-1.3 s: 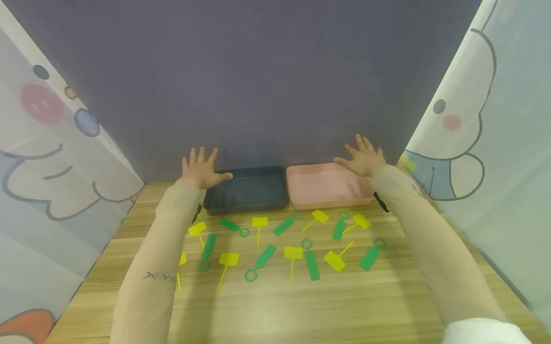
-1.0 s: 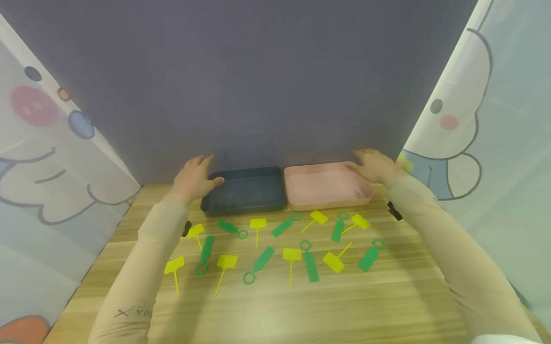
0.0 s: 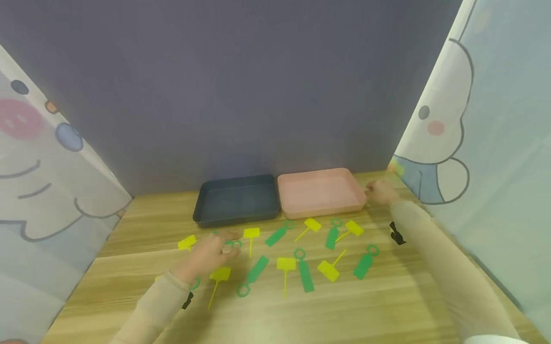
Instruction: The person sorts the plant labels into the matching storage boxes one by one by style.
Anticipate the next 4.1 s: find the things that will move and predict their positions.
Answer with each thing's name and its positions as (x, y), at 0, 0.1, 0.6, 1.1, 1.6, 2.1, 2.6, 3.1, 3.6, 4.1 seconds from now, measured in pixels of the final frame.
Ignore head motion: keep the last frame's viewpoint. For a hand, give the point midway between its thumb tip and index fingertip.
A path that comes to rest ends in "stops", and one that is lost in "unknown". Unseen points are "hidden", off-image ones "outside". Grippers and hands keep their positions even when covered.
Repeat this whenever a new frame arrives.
left hand: (236, 248) (240, 254) (244, 265) (242, 269) (210, 251) (165, 269) unknown

